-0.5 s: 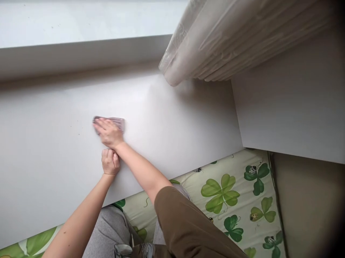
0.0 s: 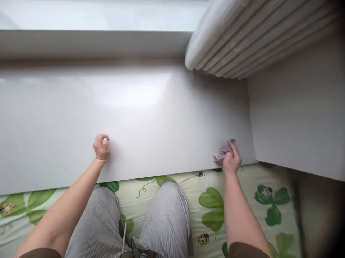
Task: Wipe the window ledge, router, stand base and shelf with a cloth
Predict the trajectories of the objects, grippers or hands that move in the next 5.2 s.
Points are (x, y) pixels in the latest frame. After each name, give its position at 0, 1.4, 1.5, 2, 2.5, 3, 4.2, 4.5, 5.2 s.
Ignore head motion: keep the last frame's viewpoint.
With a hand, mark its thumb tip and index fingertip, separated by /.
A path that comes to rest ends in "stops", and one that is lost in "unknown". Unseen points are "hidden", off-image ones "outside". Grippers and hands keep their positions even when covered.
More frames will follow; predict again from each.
small grey-purple cloth: (224, 153) (193, 159) (175, 158) (46, 165) (154, 56) (238, 26) (108, 15) (141, 13) (48, 29)
pleated beige curtain with grey panel: (253, 36) (253, 36) (253, 36) (253, 36) (253, 36) outside outside outside outside
left hand: (106, 139)/(108, 141) (61, 177)/(66, 180) (62, 177)/(67, 179) (20, 189)/(30, 191) (135, 84)/(137, 86) (134, 82)/(130, 86) unknown
right hand: (218, 152)/(215, 140) (188, 156)/(188, 146) (169, 157)/(171, 145) (40, 167)/(30, 163) (156, 45)/(157, 38) (249, 20)/(260, 9) (107, 11)/outside (138, 8)/outside (32, 29)/(29, 19)

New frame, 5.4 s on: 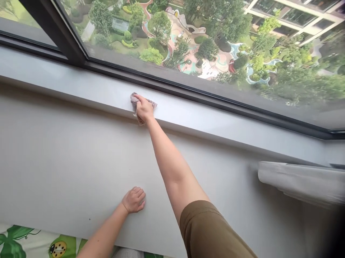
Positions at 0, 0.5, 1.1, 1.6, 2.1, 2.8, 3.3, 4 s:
small grey-purple cloth: (141, 107) (188, 110) (182, 109) (115, 95) (126, 132) (171, 142) (90, 126) (149, 128)
left hand: (143, 200)/(143, 199) (144, 200)/(144, 199) (148, 204)/(146, 200) (99, 167)/(102, 165) (82, 149)/(82, 148) (83, 150)/(82, 149) stops
right hand: (138, 100)/(133, 95) (194, 105)/(190, 105) (177, 106)/(182, 99) (108, 95)/(105, 88) (129, 127)/(129, 125) (174, 143)/(177, 137) (90, 131)/(88, 124) (144, 131)/(150, 124)

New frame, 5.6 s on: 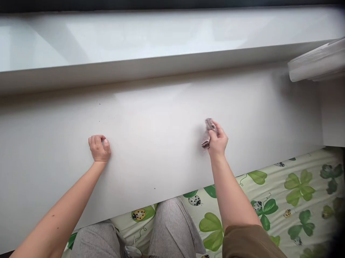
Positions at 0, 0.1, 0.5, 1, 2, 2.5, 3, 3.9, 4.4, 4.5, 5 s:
small grey-purple cloth: hidden (208, 130) (94, 141) (187, 160) (182, 175) (54, 181) (152, 119) (75, 115) (30, 113) (12, 130) (116, 55)
left hand: (105, 141)/(103, 141) (102, 141)/(101, 141) (77, 160)/(79, 157) (41, 188)/(39, 188) (46, 191)/(45, 190) (20, 192)/(28, 189) (11, 186)/(4, 191) (18, 187)/(16, 190) (21, 186)/(20, 189) (18, 186)/(19, 189) outside

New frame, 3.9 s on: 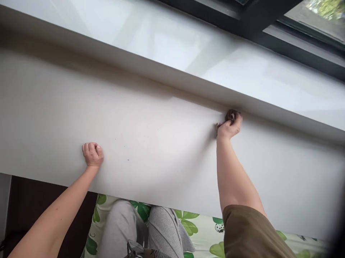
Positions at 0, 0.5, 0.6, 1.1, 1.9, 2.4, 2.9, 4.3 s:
small grey-purple cloth: (174, 113) (138, 91) (118, 98) (287, 98) (147, 37) (204, 51) (286, 74) (91, 7)
left hand: (98, 147)/(96, 149) (100, 146)/(98, 149) (99, 146)/(97, 148) (89, 121)/(85, 124) (94, 115)/(87, 116) (94, 115)/(88, 118) (95, 115)/(88, 117) (96, 116)/(98, 120)

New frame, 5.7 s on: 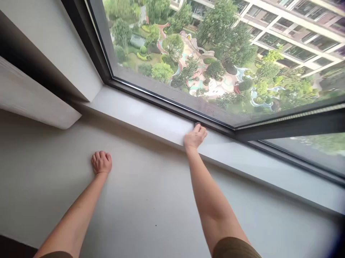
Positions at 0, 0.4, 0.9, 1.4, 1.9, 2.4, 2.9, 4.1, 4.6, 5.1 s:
small grey-purple cloth: (196, 128) (129, 102) (147, 116) (107, 98) (149, 120) (111, 117) (203, 173) (190, 169) (108, 160) hidden
left hand: (108, 152)/(107, 153) (110, 154)/(109, 157) (112, 155)/(112, 158) (113, 156)/(114, 159) (112, 155)/(112, 158) (112, 155)/(111, 157) (110, 154)/(109, 155) (106, 151)/(108, 151) (86, 191)/(83, 195) (87, 194)/(84, 198)
right hand: (196, 131)/(197, 121) (128, 109)/(127, 99) (150, 109)/(145, 103) (108, 99)/(101, 97) (150, 114)/(145, 108) (117, 119)/(108, 117) (203, 172)/(206, 164) (192, 168)/(191, 158) (110, 167)/(104, 159) unknown

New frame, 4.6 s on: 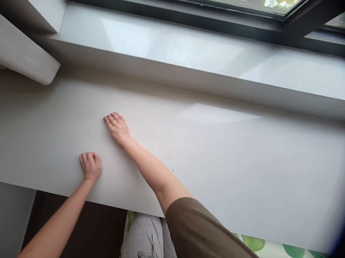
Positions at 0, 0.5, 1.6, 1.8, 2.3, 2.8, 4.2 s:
small grey-purple cloth: (107, 119) hidden (192, 166) (145, 153) (198, 199) (131, 173) (220, 174)
left hand: (94, 153)/(92, 156) (96, 156)/(95, 159) (97, 155)/(93, 158) (96, 154)/(92, 158) (93, 153)/(93, 157) (70, 169)/(68, 174) (194, 194)/(191, 193)

